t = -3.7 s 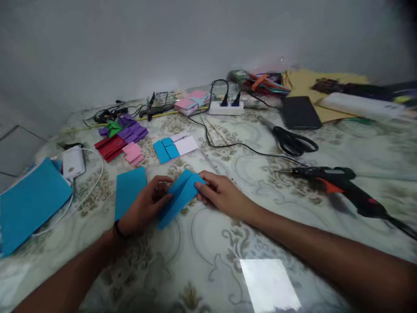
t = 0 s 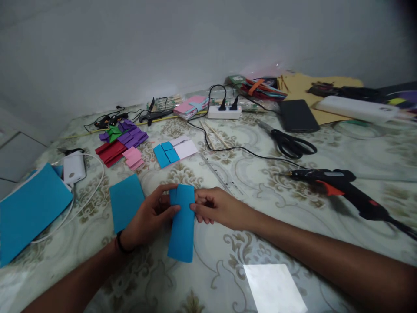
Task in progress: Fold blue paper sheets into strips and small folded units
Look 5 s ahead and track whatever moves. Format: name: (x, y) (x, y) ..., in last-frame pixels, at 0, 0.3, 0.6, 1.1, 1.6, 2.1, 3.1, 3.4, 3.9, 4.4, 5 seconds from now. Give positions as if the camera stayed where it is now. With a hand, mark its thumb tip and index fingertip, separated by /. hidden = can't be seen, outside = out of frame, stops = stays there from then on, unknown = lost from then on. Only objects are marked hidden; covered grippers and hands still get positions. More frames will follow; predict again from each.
blue paper strip: (182, 221) (182, 223) (183, 225) (188, 228) (189, 231) (192, 236) (192, 238) (192, 238) (192, 239) (191, 241) (190, 242)
left hand: (181, 206)/(179, 187) (182, 207)/(179, 185) (181, 210)/(181, 185) (180, 205)/(180, 193) (181, 200)/(172, 205) (180, 207)/(180, 195) (181, 207)/(181, 199) stops

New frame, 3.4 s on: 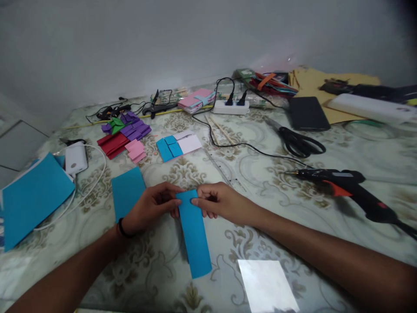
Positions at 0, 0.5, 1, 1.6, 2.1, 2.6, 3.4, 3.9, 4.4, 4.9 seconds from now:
left hand: (184, 201)/(184, 193) (183, 202)/(184, 194) (182, 201)/(186, 194) (182, 201)/(186, 194) (182, 201)/(188, 194) (183, 203)/(189, 196) (183, 204)/(189, 189) (185, 204)/(189, 188) stops

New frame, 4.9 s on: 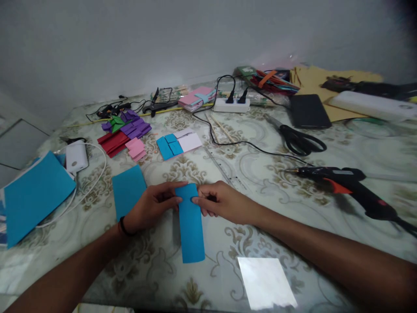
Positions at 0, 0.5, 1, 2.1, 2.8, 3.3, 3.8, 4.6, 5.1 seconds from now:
blue paper strip: (190, 223) (189, 218) (187, 216) (186, 212) stops
left hand: (184, 200)/(188, 184) (184, 200)/(185, 178) (183, 198)/(184, 177) (184, 200)/(181, 170) (185, 198)/(174, 206) (184, 197)/(172, 206) (185, 199)/(175, 208) (184, 199)/(173, 209) (185, 200)/(179, 208)

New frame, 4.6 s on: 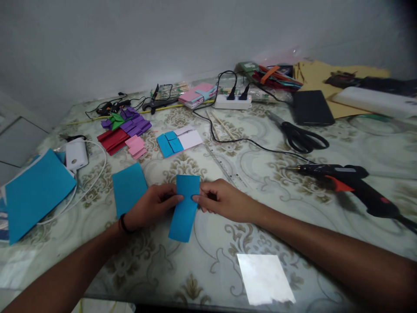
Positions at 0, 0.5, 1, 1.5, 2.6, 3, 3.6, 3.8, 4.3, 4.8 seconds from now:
left hand: (184, 196)/(173, 206) (185, 197)/(178, 205) (185, 198)/(177, 206) (185, 199)/(176, 207) (186, 200)/(179, 206) (186, 200)/(175, 207) (186, 199)/(179, 206) (186, 200)/(178, 207) (186, 200)/(181, 204) (186, 200)/(181, 204)

